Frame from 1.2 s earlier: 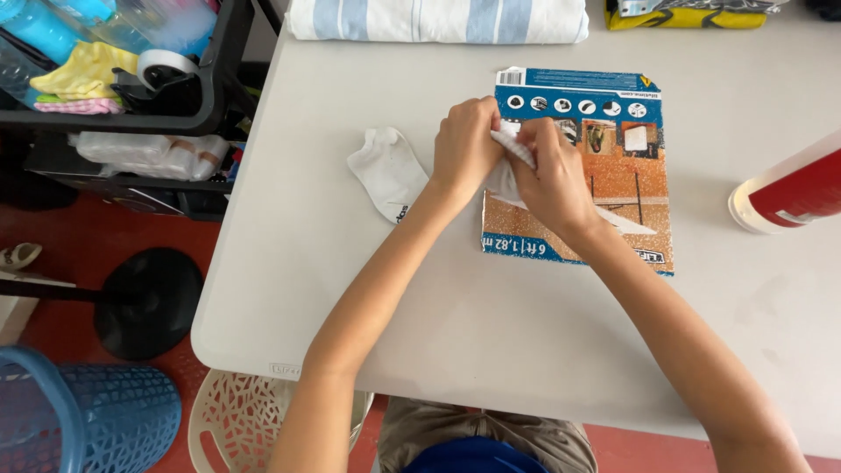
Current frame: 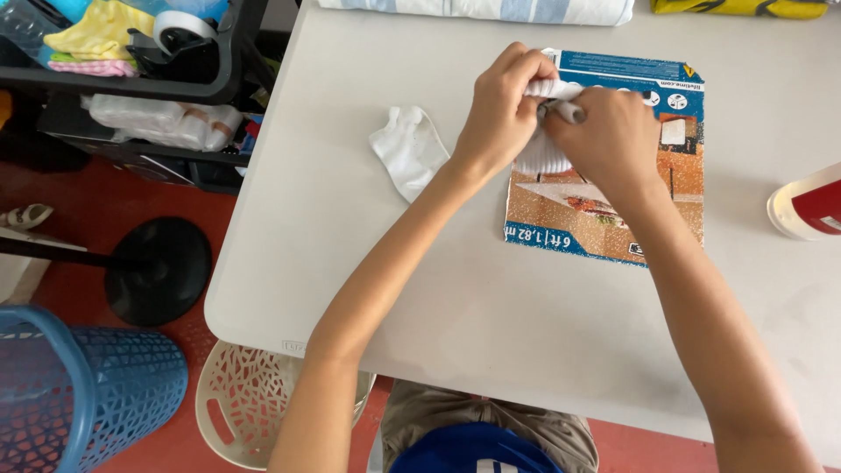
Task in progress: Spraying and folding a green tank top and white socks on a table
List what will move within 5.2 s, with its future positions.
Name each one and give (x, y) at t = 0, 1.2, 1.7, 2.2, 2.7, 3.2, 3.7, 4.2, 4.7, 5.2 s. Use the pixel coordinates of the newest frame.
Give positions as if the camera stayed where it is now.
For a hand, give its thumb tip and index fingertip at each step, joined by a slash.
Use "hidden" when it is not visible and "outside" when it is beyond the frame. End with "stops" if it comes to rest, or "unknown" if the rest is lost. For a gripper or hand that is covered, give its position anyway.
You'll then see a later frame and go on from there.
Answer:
white ribbed sock bundle: (547, 126) (536, 89) (518, 94) (510, 94) (510, 88) (506, 105) (534, 102) (544, 97) (521, 85) (516, 78)
left hand: (520, 93)/(548, 87) (539, 93)/(521, 83) (514, 85)/(504, 82) (493, 95)/(483, 88) (509, 75)/(511, 67) (477, 94)/(488, 85) (505, 78)/(512, 86) (543, 139)/(555, 77) (528, 91)/(522, 60) (521, 57)/(523, 42)
right hand: (555, 112)/(573, 134) (563, 81)/(555, 71) (547, 82)/(558, 65) (514, 100)/(531, 73) (547, 90)/(544, 81) (479, 136)/(517, 94) (562, 78)/(564, 71) (581, 78)/(587, 69) (555, 47)/(559, 63) (548, 45)/(557, 56)

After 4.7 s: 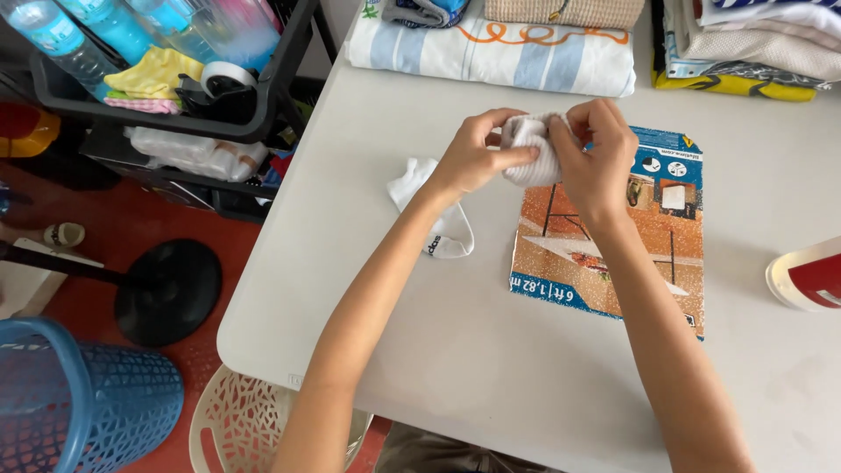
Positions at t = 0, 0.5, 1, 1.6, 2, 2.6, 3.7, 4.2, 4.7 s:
white ribbed sock bundle: (532, 147) (528, 141) (506, 160) (525, 140) (521, 142) (528, 136) (517, 143) (526, 152) (499, 148)
left hand: (538, 153)/(534, 126) (533, 125)/(535, 110) (503, 148)/(501, 142) (523, 128)/(526, 118) (515, 108)/(508, 113) (509, 107)/(513, 114) (530, 133)/(519, 118) (534, 135)/(536, 131) (503, 136)/(494, 136)
right hand: (564, 117)/(568, 131) (558, 115)/(566, 126) (543, 154)/(546, 166) (514, 156)/(541, 132) (507, 168)/(516, 120) (512, 161)/(524, 131) (545, 135)/(529, 125) (539, 126)/(535, 117) (525, 149)/(513, 149)

